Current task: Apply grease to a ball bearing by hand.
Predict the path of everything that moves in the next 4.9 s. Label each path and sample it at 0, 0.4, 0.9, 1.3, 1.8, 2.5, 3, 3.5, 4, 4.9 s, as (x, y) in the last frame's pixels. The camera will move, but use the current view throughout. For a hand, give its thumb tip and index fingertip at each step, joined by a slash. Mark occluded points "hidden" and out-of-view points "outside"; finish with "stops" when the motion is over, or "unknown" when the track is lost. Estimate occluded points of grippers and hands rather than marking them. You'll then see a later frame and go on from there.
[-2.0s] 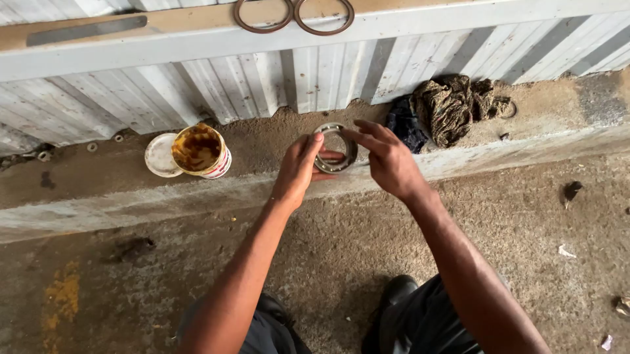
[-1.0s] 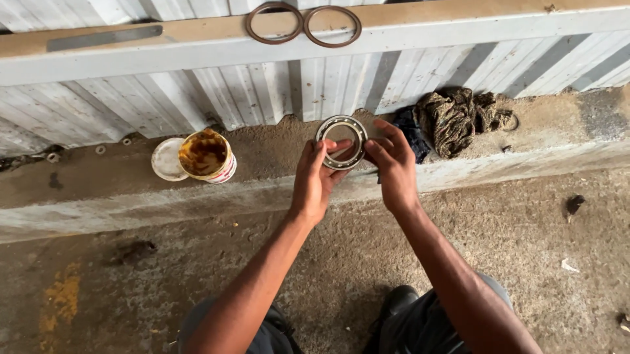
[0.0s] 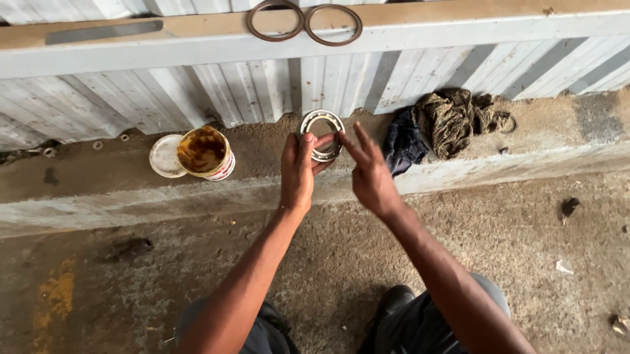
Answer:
steel ball bearing: (322, 136) (317, 132) (316, 128) (324, 135) (329, 140) (339, 161) (329, 159) (332, 160) (328, 159) (332, 167)
left hand: (304, 133)/(315, 134) (302, 134)/(308, 128) (306, 138)/(311, 130) (310, 139)/(319, 133) (318, 142)/(326, 136) (325, 147)/(329, 148) (297, 135)/(338, 131) (308, 143)/(335, 128) (305, 141)/(329, 132) (308, 132)/(348, 151)
right hand: (366, 164)/(340, 133) (354, 174)/(342, 140) (346, 188)/(330, 141) (365, 170)/(346, 132) (368, 177)/(348, 133) (356, 159)/(365, 135) (366, 171)/(343, 136) (350, 188)/(341, 135) (347, 182)/(321, 154) (371, 172)/(349, 149)

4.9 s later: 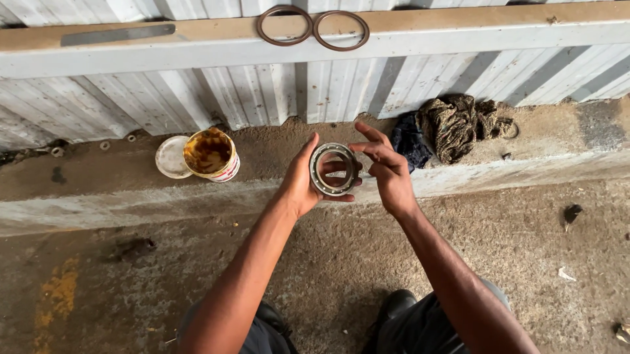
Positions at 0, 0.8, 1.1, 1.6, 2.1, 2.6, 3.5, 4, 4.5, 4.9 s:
steel ball bearing: (334, 169) (307, 150) (306, 148) (329, 164) (328, 162) (330, 158) outside outside outside outside
left hand: (311, 134)/(350, 153) (274, 134)/(299, 129) (279, 134)/(296, 120) (301, 132)/(341, 143) (297, 131)/(335, 143) (293, 129)/(335, 132) outside/(449, 315) outside outside unknown
right hand: (373, 174)/(351, 150) (355, 176)/(323, 156) (342, 201)/(316, 175) (369, 176)/(342, 140) (364, 160)/(334, 145) (374, 181)/(350, 157) outside outside outside unknown

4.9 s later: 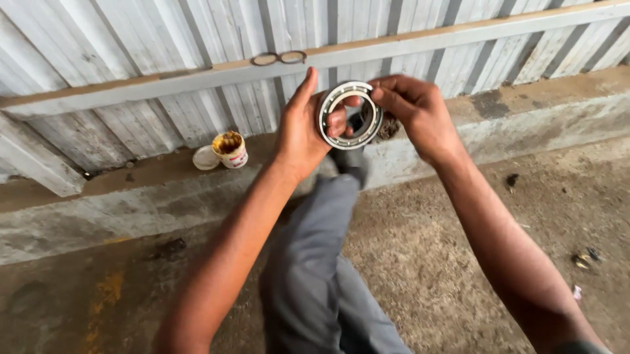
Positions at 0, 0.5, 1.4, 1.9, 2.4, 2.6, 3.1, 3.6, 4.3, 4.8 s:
steel ball bearing: (350, 115) (328, 117) (289, 133) (294, 140) (289, 136) (289, 135) (292, 141) (303, 141) (348, 159) (341, 157)
left hand: (308, 69)/(356, 102) (305, 113)/(326, 107) (289, 127)/(295, 123) (292, 137)/(301, 135) (288, 128)/(298, 125) (293, 133)/(300, 134) (291, 136)/(298, 134) (295, 136)/(300, 132) (341, 150)/(349, 149) (334, 152)/(339, 148)
right hand: (378, 92)/(370, 90) (352, 119)/(344, 121) (289, 133)/(299, 102) (283, 155)/(291, 117) (318, 117)/(312, 129) (286, 154)/(282, 110) (288, 142)/(283, 111) (315, 99)/(305, 110) (362, 103)/(330, 105) (386, 123)/(369, 124)

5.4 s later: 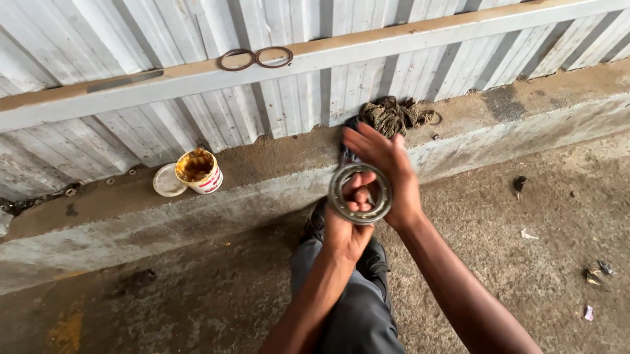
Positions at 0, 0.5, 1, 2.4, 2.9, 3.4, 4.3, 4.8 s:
steel ball bearing: (359, 193) (329, 184) (317, 177) (355, 187) (326, 164) (335, 185) (330, 182) (280, 163)
left hand: (348, 183)/(358, 176) (316, 178)/(325, 169) (309, 164)/(320, 159) (347, 174)/(352, 169) (317, 155)/(326, 149) (326, 174)/(336, 168) (320, 171)/(332, 166) (270, 156)/(279, 146)
right hand: (404, 137)/(363, 127) (407, 166)/(379, 148) (393, 206)/(366, 196) (389, 110)/(351, 110) (360, 130)/(321, 127) (376, 132)/(342, 127) (384, 143)/(354, 126) (376, 238)/(343, 226)

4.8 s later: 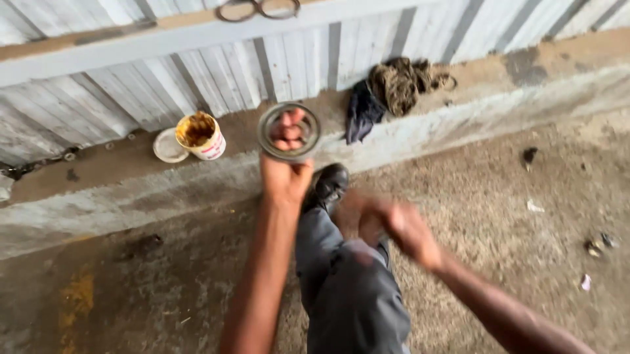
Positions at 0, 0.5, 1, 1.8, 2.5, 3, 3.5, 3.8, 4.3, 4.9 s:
steel ball bearing: (289, 131) (362, 166) (283, 122) (326, 142) (460, 178) (332, 109) (325, 126) (306, 136) (315, 145) (295, 139)
left hand: (279, 123)/(288, 112) (344, 155)/(357, 150) (270, 111)/(280, 103) (315, 129)/(325, 122) (463, 145)/(480, 155) (335, 93)/(353, 90) (331, 114)/(342, 116) (306, 127)/(316, 132) (320, 134)/(329, 135) (294, 128)/(303, 126)
right hand: (396, 215)/(357, 201) (394, 71)/(349, 67) (415, 153)/(364, 149) (464, 146)/(412, 151) (431, 238)/(503, 108) (382, 72)/(364, 57) (347, 118)/(344, 114) (315, 124)/(311, 105) (340, 118)/(338, 132) (301, 157)/(294, 112)

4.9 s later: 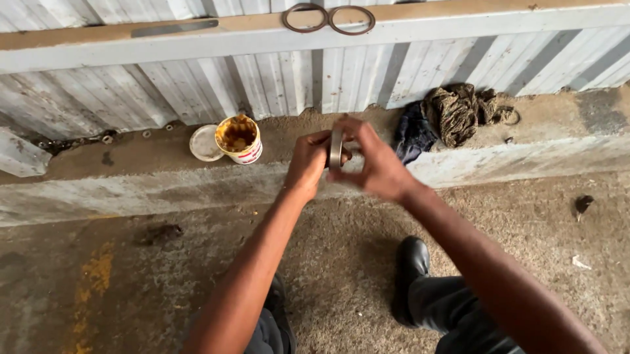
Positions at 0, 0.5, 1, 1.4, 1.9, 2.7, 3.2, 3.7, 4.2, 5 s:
steel ball bearing: (337, 150) (333, 153) (340, 160) (336, 158) (343, 163) (335, 153) (332, 164) (340, 158) stops
left hand: (337, 139)/(347, 137) (337, 146)/(343, 143) (342, 151)/(354, 150) (336, 151)/(343, 148) (345, 151)/(356, 150) (339, 141)/(351, 140) (334, 149)/(343, 150) (346, 145)/(356, 146) (348, 145)/(353, 151) (352, 148)/(359, 151)
right hand: (340, 172)/(341, 122) (340, 146)/(335, 126) (373, 137)/(372, 143) (336, 163)/(338, 141) (376, 130)/(366, 152) (361, 130)/(356, 153) (326, 193)/(330, 137) (373, 121)/(357, 139) (345, 174)/(338, 144) (357, 178)/(350, 143)

